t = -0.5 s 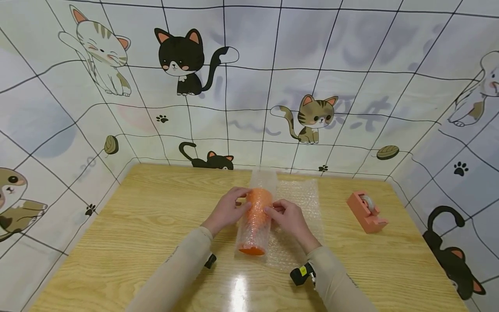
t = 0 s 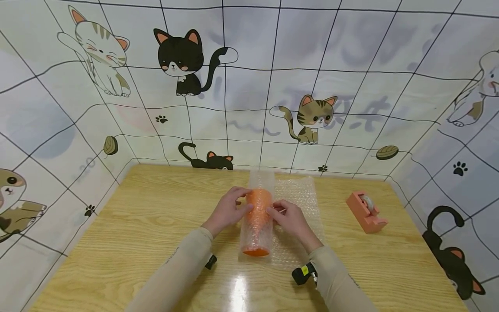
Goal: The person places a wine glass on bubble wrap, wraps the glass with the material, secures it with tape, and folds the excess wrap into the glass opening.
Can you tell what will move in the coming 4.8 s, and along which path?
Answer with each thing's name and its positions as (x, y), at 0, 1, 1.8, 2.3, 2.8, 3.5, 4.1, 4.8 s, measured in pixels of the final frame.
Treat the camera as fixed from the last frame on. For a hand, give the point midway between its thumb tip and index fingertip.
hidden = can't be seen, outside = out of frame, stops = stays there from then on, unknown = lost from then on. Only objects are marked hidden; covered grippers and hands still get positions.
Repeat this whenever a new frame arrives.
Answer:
orange wine glass: (258, 222) (263, 223) (265, 223) (265, 223) (268, 223) (273, 225) stops
left hand: (256, 199) (263, 199) (269, 199) (270, 199) (274, 200) (282, 202) (278, 198) (274, 201)
right hand: (272, 209) (278, 209) (282, 211) (281, 212) (286, 209) (288, 206) (291, 208) (292, 209)

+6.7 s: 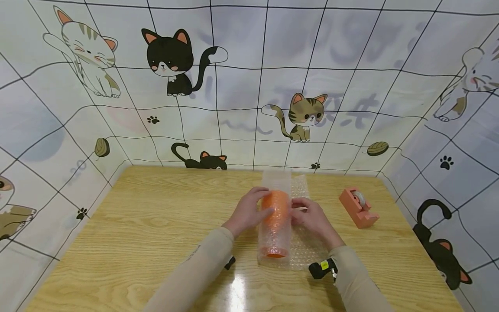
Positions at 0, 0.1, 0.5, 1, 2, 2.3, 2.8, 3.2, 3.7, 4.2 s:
left hand: (275, 201) (277, 201) (283, 202) (290, 203) (282, 200) (278, 201) (276, 201) (278, 202) (281, 202) (284, 203)

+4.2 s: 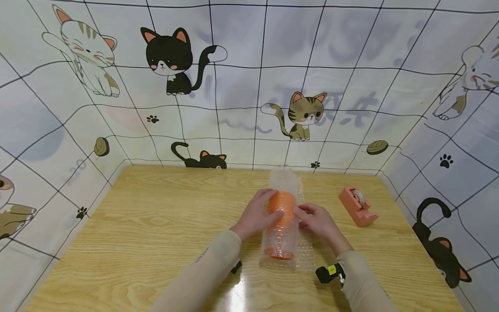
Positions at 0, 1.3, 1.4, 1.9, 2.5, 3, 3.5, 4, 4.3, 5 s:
orange wine glass: (281, 224) (286, 225) (287, 226) (288, 225) (288, 226) (289, 226) (291, 226) (291, 226) (290, 226) (288, 223)
left hand: (283, 202) (293, 203) (294, 203) (294, 203) (297, 204) (290, 197) (284, 200) stops

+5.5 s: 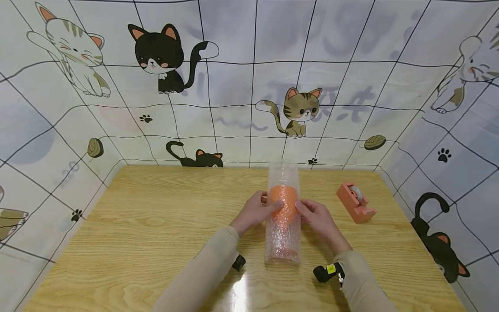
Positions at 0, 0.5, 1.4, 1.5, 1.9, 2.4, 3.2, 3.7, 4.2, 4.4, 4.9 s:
orange wine glass: (284, 220) (282, 219) (280, 214) (279, 213) (274, 210) (268, 210) (269, 218) stops
bubble wrap sheet: (284, 213) (282, 212) (280, 204) (279, 204) (275, 201) (270, 202) (270, 212) stops
left hand: (279, 199) (277, 196) (272, 191) (270, 191) (269, 189) (269, 188) (272, 202) (272, 206) stops
right hand: (299, 202) (298, 200) (295, 196) (294, 196) (294, 194) (290, 193) (287, 198) (286, 200) (302, 199) (315, 197) (357, 194)

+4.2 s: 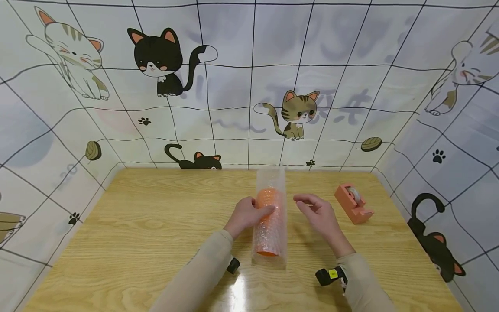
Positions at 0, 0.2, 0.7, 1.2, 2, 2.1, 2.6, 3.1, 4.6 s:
right hand: (300, 200) (313, 198) (354, 195) (375, 203) (366, 208) (367, 209) (367, 210) (367, 207) (374, 217)

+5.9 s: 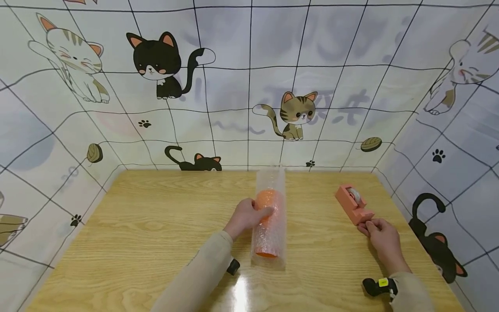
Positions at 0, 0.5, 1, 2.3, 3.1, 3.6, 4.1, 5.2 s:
piece of clear tape: (369, 219) (368, 221) (366, 223) (345, 211) (327, 208) (309, 203) (291, 199) (274, 195)
right hand: (371, 223) (371, 225) (373, 222) (350, 214) (332, 209) (315, 207) (299, 205) (279, 202)

